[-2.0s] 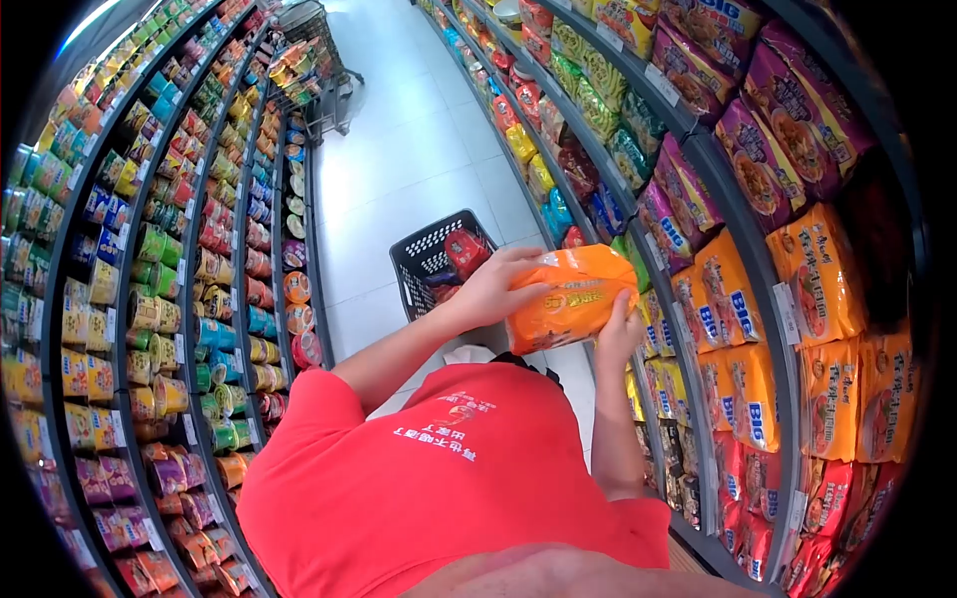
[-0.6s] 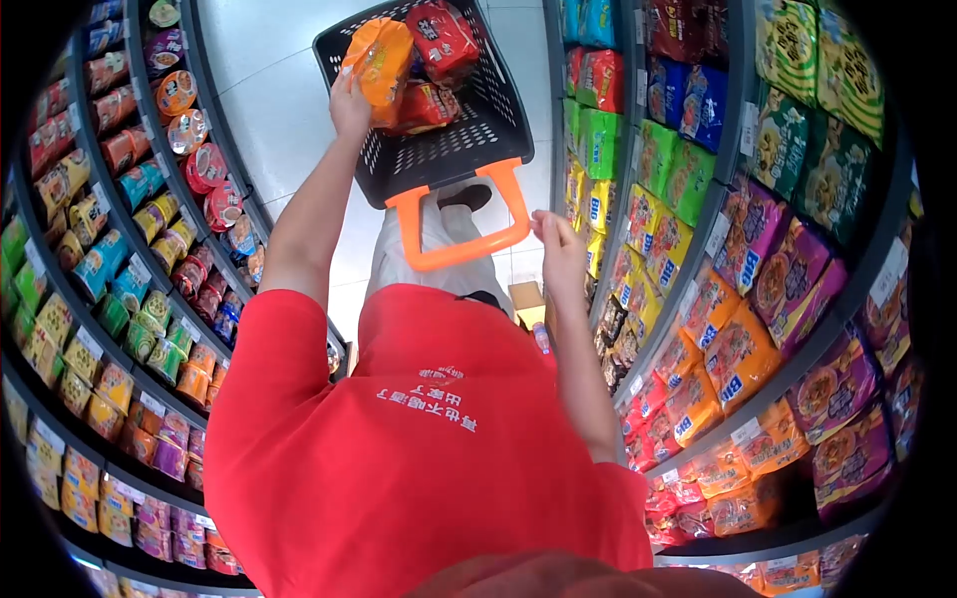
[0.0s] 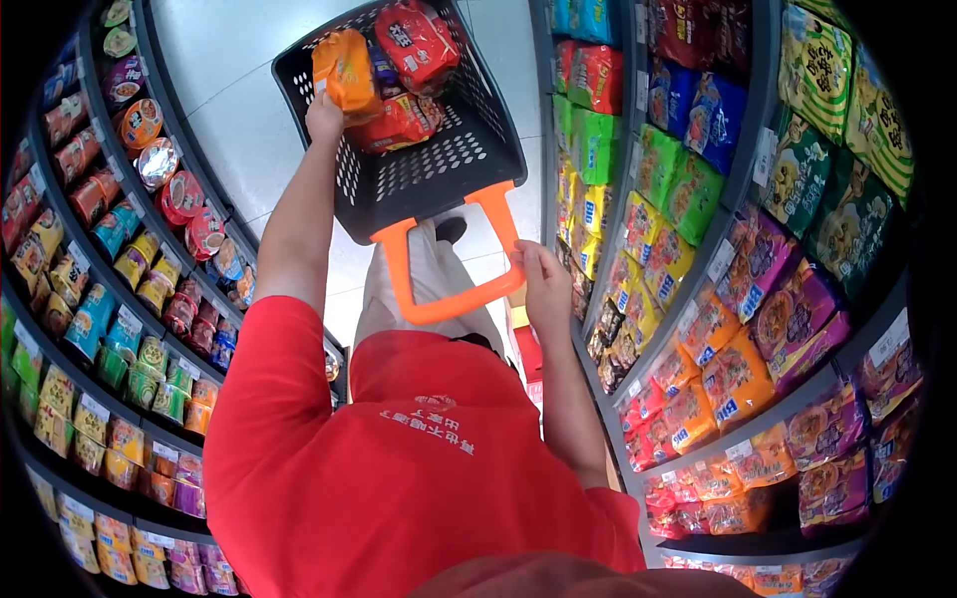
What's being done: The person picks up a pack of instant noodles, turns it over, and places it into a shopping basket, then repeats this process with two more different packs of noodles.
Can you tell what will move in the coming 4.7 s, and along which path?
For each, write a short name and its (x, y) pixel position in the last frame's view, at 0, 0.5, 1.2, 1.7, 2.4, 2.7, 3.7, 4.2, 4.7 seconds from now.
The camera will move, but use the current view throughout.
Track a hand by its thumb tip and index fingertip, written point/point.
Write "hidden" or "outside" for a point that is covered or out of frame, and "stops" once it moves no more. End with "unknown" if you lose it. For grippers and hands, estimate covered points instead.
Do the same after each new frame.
orange instant noodle multipack: (345, 75) (363, 102) (381, 165) (366, 144) (392, 198) (415, 244) (427, 298) (429, 300) (429, 289)
black wheeled shopping basket with orange handle: (401, 120) (430, 170) (457, 279) (447, 244) (459, 298) (466, 333) (454, 358) (455, 352) (457, 331)
left hand: (328, 94)/(325, 90) (467, 219)/(465, 212) (462, 304)/(448, 287) (451, 279)/(438, 266) (475, 335)/(468, 319) (471, 368)/(462, 355) (451, 398)/(446, 386) (441, 400)/(440, 392) (447, 393)/(439, 381)
right hand: (530, 250)/(521, 245) (554, 314)/(549, 305) (517, 382)/(518, 379) (513, 397)/(506, 394) (474, 402)/(471, 397) (480, 413)/(475, 407) (452, 412)/(448, 408) (450, 410)/(446, 406) (477, 408)/(472, 404)

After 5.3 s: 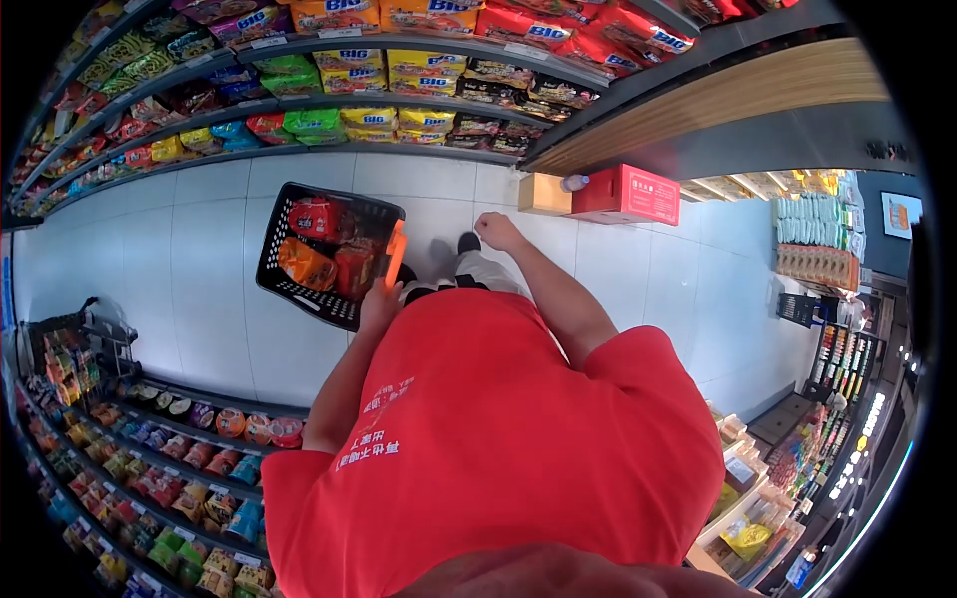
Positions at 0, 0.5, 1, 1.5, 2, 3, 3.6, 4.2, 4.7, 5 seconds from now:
black instant noodle multipack: hidden hidden (530, 87) (510, 88) (512, 89) (497, 103) (475, 121) (382, 199) (350, 234) (357, 226)
left hand: (401, 284)/(386, 290) (410, 271)/(393, 273) (417, 247)/(401, 239) (422, 238)/(404, 228) (420, 237)/(404, 226) (425, 219)/(414, 212) (396, 153)/(411, 150) (339, 237)/(364, 213) (326, 271)/(348, 238) (329, 263)/(353, 232)
right hand: (478, 224)/(480, 228) (510, 157)/(510, 158) (524, 96)/(523, 93) (515, 72)/(521, 70) (517, 71)/(520, 68) (522, 106)/(524, 121) (527, 101)/(522, 124) (412, 134)/(443, 153) (385, 212)/(411, 191) (387, 195)/(419, 175)

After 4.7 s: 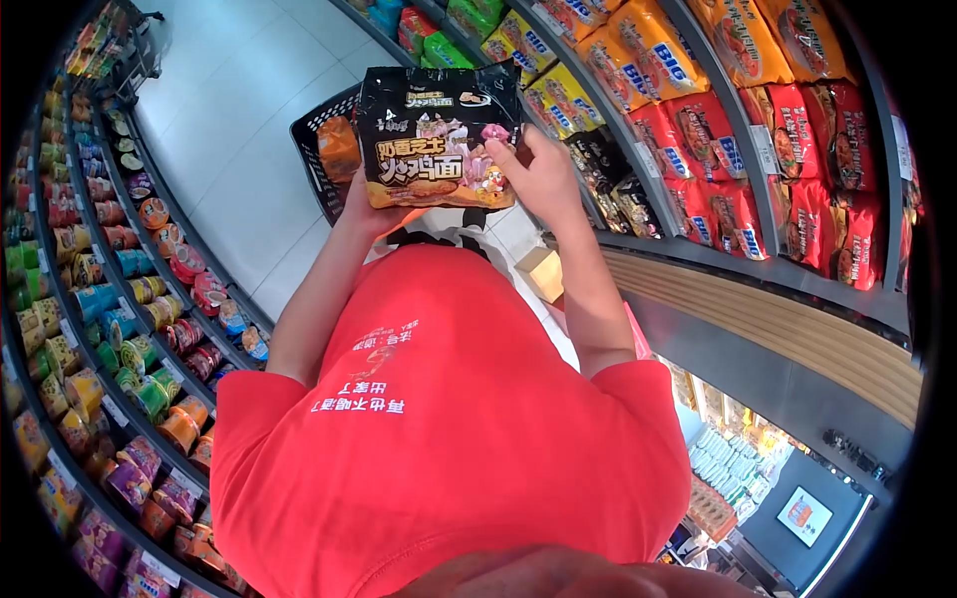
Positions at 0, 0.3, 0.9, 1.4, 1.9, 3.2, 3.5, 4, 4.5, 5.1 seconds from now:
black instant noodle multipack: (441, 138) (452, 137) (490, 139) (489, 128) (479, 133) (493, 151) (466, 147) (401, 127) (375, 158) (400, 127)
black wheeled shopping basket with orange handle: (336, 152) (336, 152) (336, 152) (336, 152) (336, 152) (336, 152) (336, 152) (336, 152) (336, 152) (366, 148)
left hand: (382, 149)/(421, 144) (392, 145)/(432, 144) (421, 141)/(458, 149) (424, 123)/(449, 122) (437, 139)/(426, 111) (441, 161)/(424, 107) (410, 142)/(407, 121) (367, 170)/(368, 173) (402, 211)/(391, 206) (408, 221)/(396, 212)
right hand: (492, 146)/(519, 154) (505, 137)/(532, 151) (557, 126)/(547, 141) (563, 125)/(542, 145) (560, 110)/(534, 109) (561, 132)/(547, 128) (545, 124)/(535, 132) (427, 110)/(443, 122) (393, 156)/(408, 156) (435, 165)/(438, 167)

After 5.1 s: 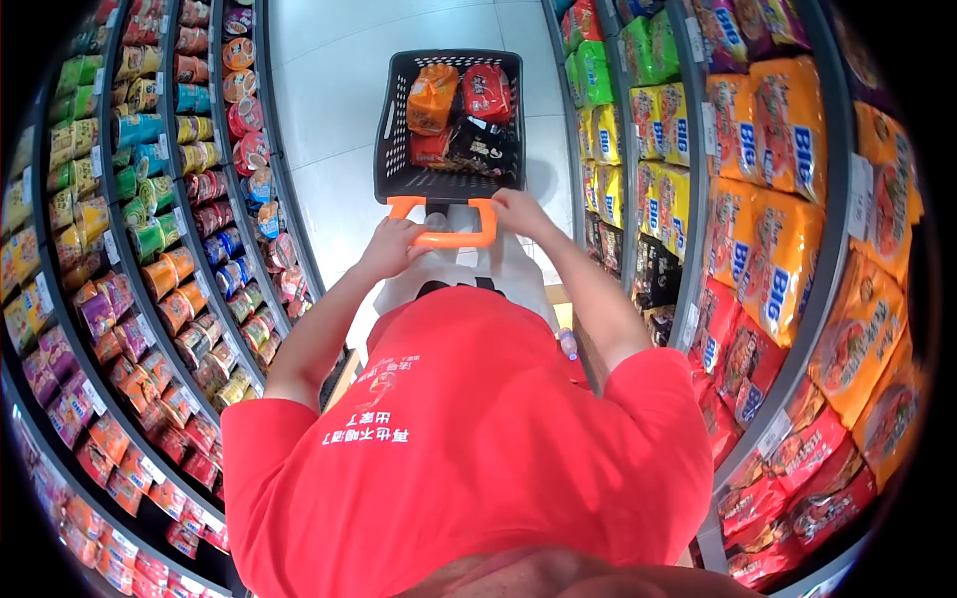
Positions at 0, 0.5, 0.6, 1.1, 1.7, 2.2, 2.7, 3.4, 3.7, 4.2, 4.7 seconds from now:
orange instant noodle multipack: (432, 99) (430, 104) (428, 104) (424, 106) (427, 92) (427, 54) (431, 18) outside outside outside outside
black instant noodle multipack: (481, 147) (481, 172) (474, 175) (455, 184) (451, 157) (472, 93) (488, 41) outside outside outside outside
black wheeled shopping basket with orange handle: (450, 127) (452, 151) (446, 154) (425, 164) (425, 137) (444, 70) (459, 17) outside outside outside outside
left hand: (428, 249)/(426, 231) (428, 252)/(424, 240) (425, 250)/(423, 235) (419, 247)/(417, 234) (416, 222)/(413, 209) (422, 156)/(420, 143) (420, 93)/(417, 83) (426, 15)/(420, 16) outside outside outside
right hand: (492, 203)/(496, 203) (463, 252)/(472, 237) (462, 254)/(471, 240) (446, 248)/(456, 227) (447, 223)/(456, 206) (450, 154)/(469, 139) (448, 85)/(468, 78) (450, 5)/outside outside outside outside

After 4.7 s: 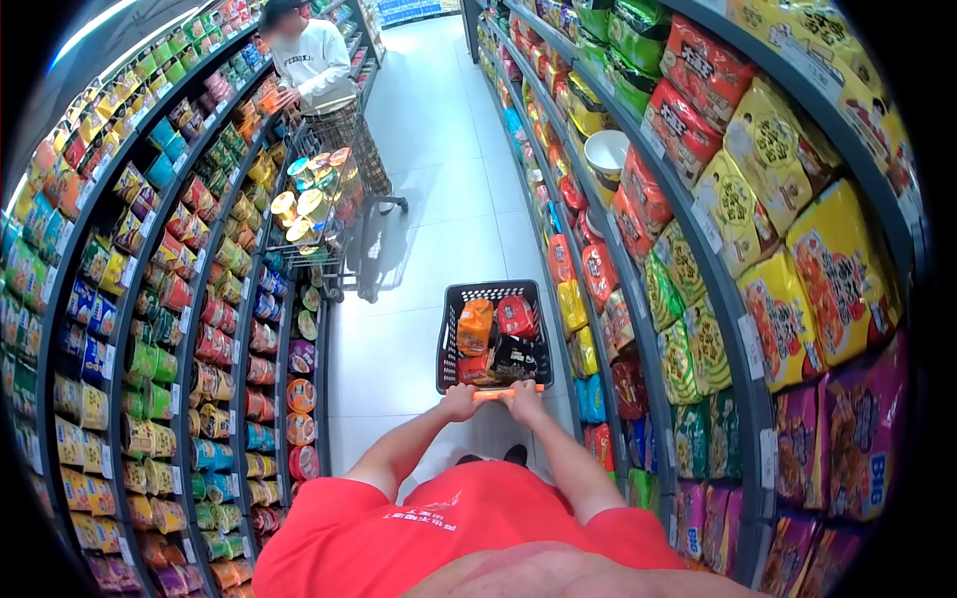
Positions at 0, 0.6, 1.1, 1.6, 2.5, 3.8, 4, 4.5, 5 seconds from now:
orange instant noodle multipack: (474, 326) (453, 267) (443, 228) (455, 179) (444, 126) (452, 84) (449, 80) (439, 70) (442, 62)
black instant noodle multipack: (513, 357) (493, 292) (480, 249) (486, 198) (468, 135) (473, 90) (469, 85) (458, 74) (458, 66)
black wheeled shopping basket with orange handle: (493, 338) (475, 276) (466, 235) (472, 186) (458, 129) (463, 86) (460, 82) (450, 71) (451, 63)
left hand: (485, 400)/(476, 391) (481, 330)/(475, 322) (475, 284)/(470, 280) (469, 224)/(465, 223) (462, 153)/(461, 156) (462, 104)/(457, 109) (460, 98)/(456, 103) (453, 82)/(450, 86) (450, 73)/(449, 76)
right hand: (501, 396)/(514, 389) (496, 328)/(507, 320) (493, 282)/(501, 276) (483, 221)/(493, 220) (473, 148)/(480, 150) (469, 97)/(475, 98) (467, 91)/(473, 92) (462, 81)/(467, 82) (459, 72)/(464, 73)

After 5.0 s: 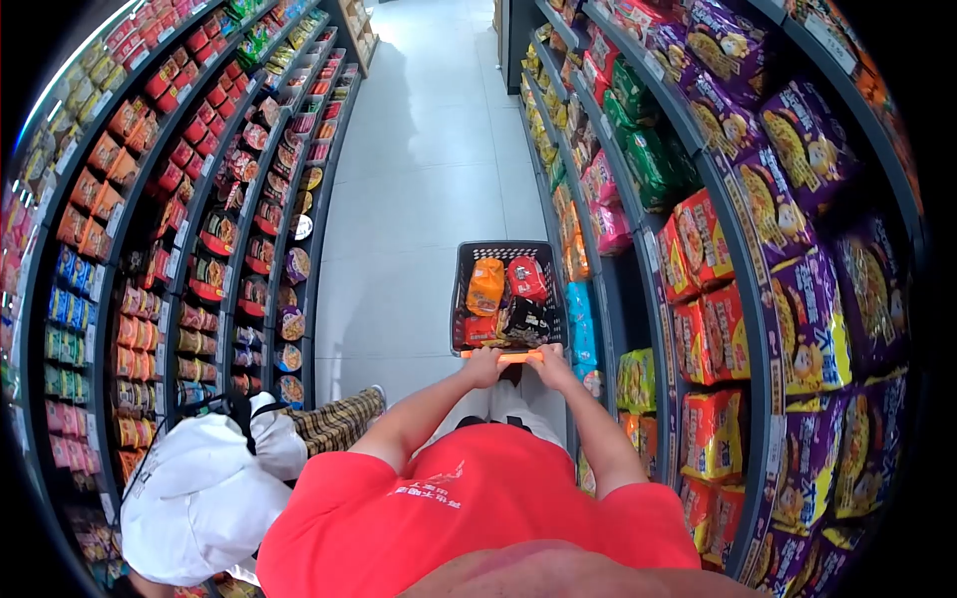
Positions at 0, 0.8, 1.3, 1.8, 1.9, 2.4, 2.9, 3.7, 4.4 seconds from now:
orange instant noodle multipack: (486, 286) (481, 186) (460, 154) (460, 122) (462, 115) (475, 82) (464, 61) (453, 37) (456, 24)
black instant noodle multipack: (526, 320) (520, 209) (496, 172) (488, 140) (489, 132) (502, 97) (490, 71) (476, 44) (477, 30)
black wheeled shopping basket with orange handle: (508, 298) (503, 195) (483, 161) (478, 129) (479, 122) (489, 89) (478, 65) (465, 40) (465, 26)
left hand: (507, 364)/(501, 355) (501, 248)/(493, 244) (491, 204)/(486, 201) (478, 165)/(475, 165) (476, 156)/(474, 156) (480, 116)/(476, 117) (474, 84)/(471, 87) (465, 55)/(461, 58) (462, 39)/(453, 45)
right hand: (528, 361)/(537, 353) (519, 240)/(527, 235) (512, 203)/(516, 196) (497, 161)/(503, 161) (495, 153)/(502, 153) (495, 110)/(504, 112) (486, 83)/(494, 84) (475, 53)/(481, 56) (468, 35)/(475, 38)

